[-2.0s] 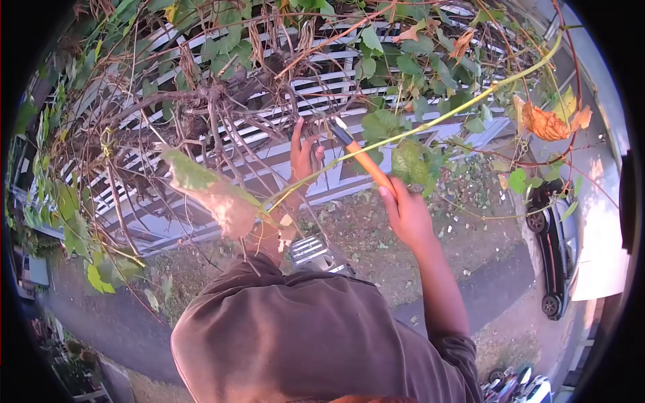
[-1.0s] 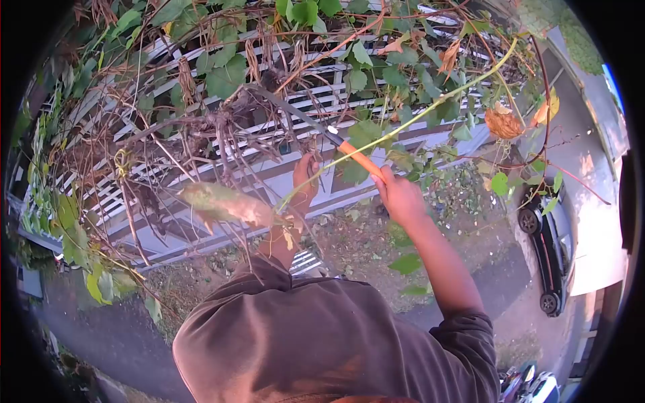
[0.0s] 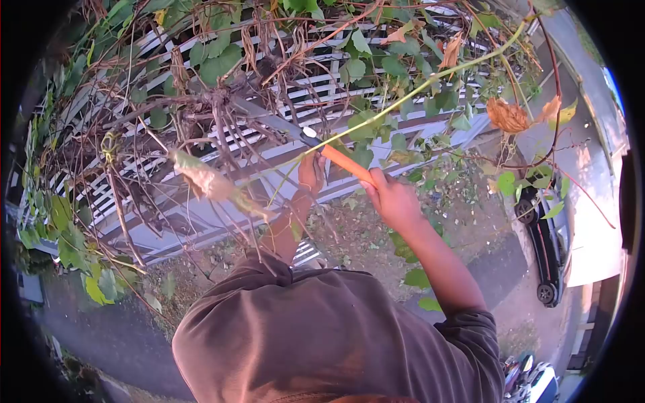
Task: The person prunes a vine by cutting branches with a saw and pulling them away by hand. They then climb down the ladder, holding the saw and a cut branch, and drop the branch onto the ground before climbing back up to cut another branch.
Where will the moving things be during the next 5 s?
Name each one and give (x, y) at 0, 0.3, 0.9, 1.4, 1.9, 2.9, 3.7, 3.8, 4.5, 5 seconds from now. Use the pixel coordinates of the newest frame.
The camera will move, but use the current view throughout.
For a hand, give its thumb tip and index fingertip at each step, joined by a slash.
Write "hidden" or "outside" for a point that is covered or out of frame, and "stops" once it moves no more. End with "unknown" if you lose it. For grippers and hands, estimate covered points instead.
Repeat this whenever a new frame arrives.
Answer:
orange-handled pruning saw: (315, 143) (346, 146) (353, 145) (352, 140) (352, 136) (345, 137) (346, 130) (341, 137) (394, 178) (429, 202)
left hand: (318, 153)/(317, 147) (318, 160)/(315, 151) (320, 160)/(322, 158) (325, 159)/(322, 151) (331, 161)/(325, 152) (328, 163)/(323, 155) (331, 162)/(325, 156) (328, 164)/(322, 155) (326, 166)/(319, 154) (316, 162)/(304, 141)
right hand: (365, 184)/(378, 178) (385, 179)/(395, 176) (392, 186)/(403, 183) (393, 184)/(404, 181) (389, 174)/(400, 171) (388, 169)/(401, 168) (386, 173)/(393, 176) (381, 174)/(385, 184) (427, 220)/(430, 228) (431, 255)/(421, 262)

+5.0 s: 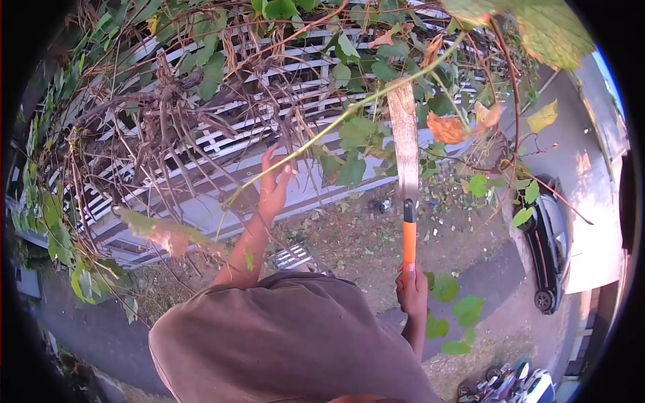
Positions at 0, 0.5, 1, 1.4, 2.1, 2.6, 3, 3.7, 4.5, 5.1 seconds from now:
orange-handled pruning saw: (409, 210) (389, 219) (387, 223) (411, 100) (362, 122) (374, 105) (349, 171) (351, 200) (368, 242) (339, 192)
dry brown vine branch: (281, 126) (285, 122) (275, 118) (273, 126) (271, 127) (270, 125) (270, 123) (263, 125) (269, 126) (263, 125)
left hand: (289, 166)/(280, 146) (285, 122)/(301, 127) (282, 140)/(299, 150) (277, 149)/(293, 158) (272, 153)/(281, 169) (274, 154)/(281, 164) (273, 154)/(278, 164) (261, 151)/(266, 162) (269, 156)/(274, 164) (260, 158)/(266, 167)
right hand: (410, 266)/(400, 272) (397, 273)/(388, 279) (392, 278)/(382, 285) (393, 188)/(375, 193) (351, 181)/(351, 184) (374, 173)/(371, 177) (357, 212)/(359, 217) (362, 212)/(364, 214) (375, 285)/(374, 289) (366, 189)/(368, 190)

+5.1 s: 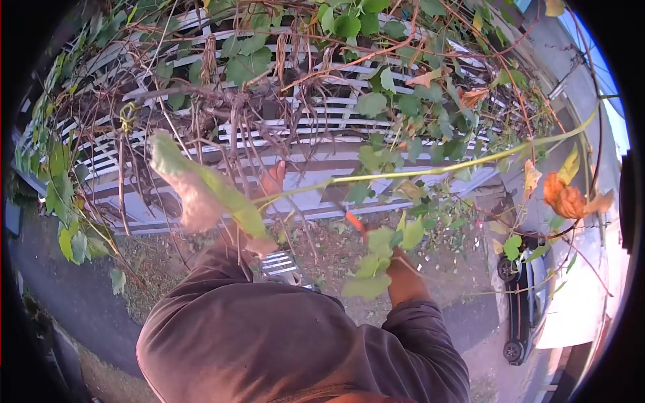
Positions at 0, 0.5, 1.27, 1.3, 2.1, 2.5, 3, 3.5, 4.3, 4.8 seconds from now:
orange-handled pruning saw: (347, 213) (352, 223) (342, 205) (325, 214) (339, 222) (356, 247) (385, 242) (330, 145) (338, 166) (330, 167)
dry brown vine branch: (292, 133) (296, 133) (297, 137) (297, 138) (299, 139) (300, 139) (295, 138) (298, 139) (297, 147) (292, 143)
left hand: (282, 164)/(285, 173) (290, 162)/(293, 173) (293, 163)/(296, 175) (293, 164)/(296, 175) (294, 166)/(296, 176) (298, 165)/(300, 176) (290, 167)/(290, 177) (297, 172)/(303, 180) (291, 173)/(293, 187) (278, 167)/(281, 181)
right hand: (373, 216)/(374, 217) (359, 262)/(360, 265) (333, 251)/(335, 251) (327, 251)/(328, 254) (336, 259)/(334, 265) (353, 280)/(351, 285) (375, 287)/(371, 291) (328, 192)/(329, 204) (346, 202)/(345, 212) (342, 207)/(344, 216)

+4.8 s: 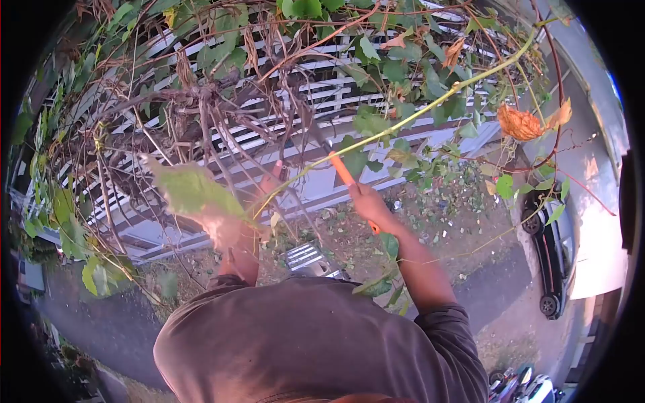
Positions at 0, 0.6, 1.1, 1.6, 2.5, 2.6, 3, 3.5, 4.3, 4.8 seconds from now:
orange-handled pruning saw: (329, 149) (361, 173) (334, 141) (348, 158) (377, 247) (380, 235) (338, 210) (352, 226) (362, 226) (377, 222)
dry brown vine branch: (286, 134) (283, 128) (281, 130) (301, 169) (303, 196) (306, 197) (312, 207) (311, 208) (300, 209) (313, 235)
left hand: (278, 160)/(284, 174) (270, 147)/(275, 165) (228, 126)/(252, 137) (286, 198)/(290, 208) (298, 238)/(293, 240) (301, 236)/(296, 245) (298, 231)/(298, 250) (294, 233)/(295, 253) (282, 242)/(288, 260) (284, 255)/(287, 272)
right hand: (349, 186)/(354, 195) (374, 223)/(372, 233) (351, 180)/(354, 186) (368, 191)/(369, 203) (389, 276)/(392, 278) (382, 278)/(384, 276) (353, 232)/(354, 241) (359, 257)/(361, 264) (366, 261)/(366, 267) (371, 250)/(373, 246)

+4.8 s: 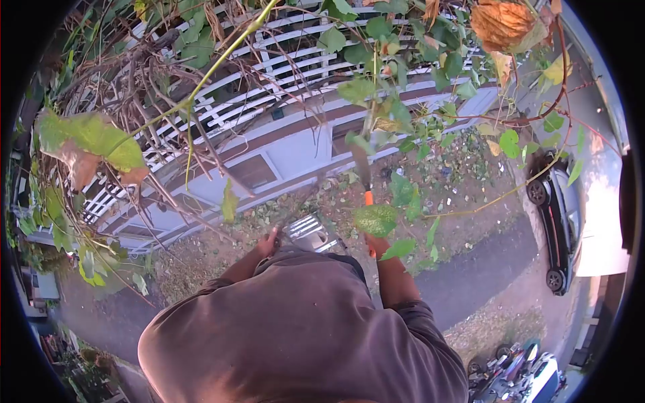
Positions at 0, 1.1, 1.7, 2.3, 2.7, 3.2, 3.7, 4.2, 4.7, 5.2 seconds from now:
orange-handled pruning saw: (367, 186) (355, 75) (355, 132) (375, 167) (385, 200) (388, 191) (371, 258) (387, 276) (365, 271) (382, 276)
dry brown vine branch: (302, 204) (277, 195) (262, 198) (251, 190) (231, 233) (243, 213) (309, 205) (328, 218) (345, 228) (361, 243)
left hand: (273, 227)/(279, 244) (258, 239)/(255, 253) (242, 239)/(241, 250) (239, 236)/(236, 238) (237, 265)/(237, 266) (240, 245)/(238, 242) (305, 218)/(293, 224) (325, 225)/(322, 225) (340, 220)/(334, 216) (343, 220)/(336, 215)
right hand: (362, 217)/(364, 212) (367, 130)/(372, 130) (368, 170)/(374, 177) (386, 208)/(389, 209) (376, 245)/(378, 240) (375, 238)/(376, 239) (365, 289)/(366, 296) (373, 295)/(366, 299) (348, 291)/(346, 295) (361, 293)/(360, 294)

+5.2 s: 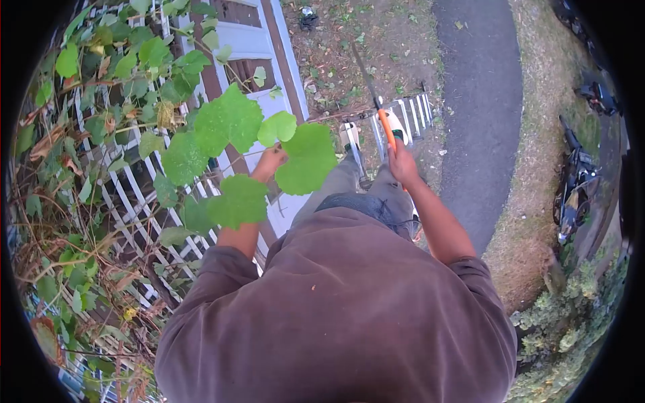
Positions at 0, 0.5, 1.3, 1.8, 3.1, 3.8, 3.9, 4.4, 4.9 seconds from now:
orange-handled pruning saw: (378, 105) (368, 88) (376, 83) (400, 96) (301, 72) (290, 79) (302, 80) (406, 74) (402, 120)
dry brown vine branch: (328, 119) (294, 130) (355, 36) (378, 33) (352, 60) (322, 85) (318, 88) (300, 105) (313, 91)
left hand: (289, 146)/(287, 146) (290, 141)/(292, 143) (359, 51)/(363, 60) (378, 44)/(379, 54) (333, 92)/(333, 104) (321, 97)/(321, 108) (319, 99)/(320, 110) (306, 117)/(306, 121) (310, 111)/(317, 116)
right hand: (390, 143)/(395, 140) (375, 128)/(377, 134) (336, 188)/(325, 179) (343, 206)/(339, 195) (302, 155)/(284, 152) (294, 132)/(282, 138) (307, 126)/(295, 129) (383, 111)/(383, 111) (382, 143)/(382, 146)

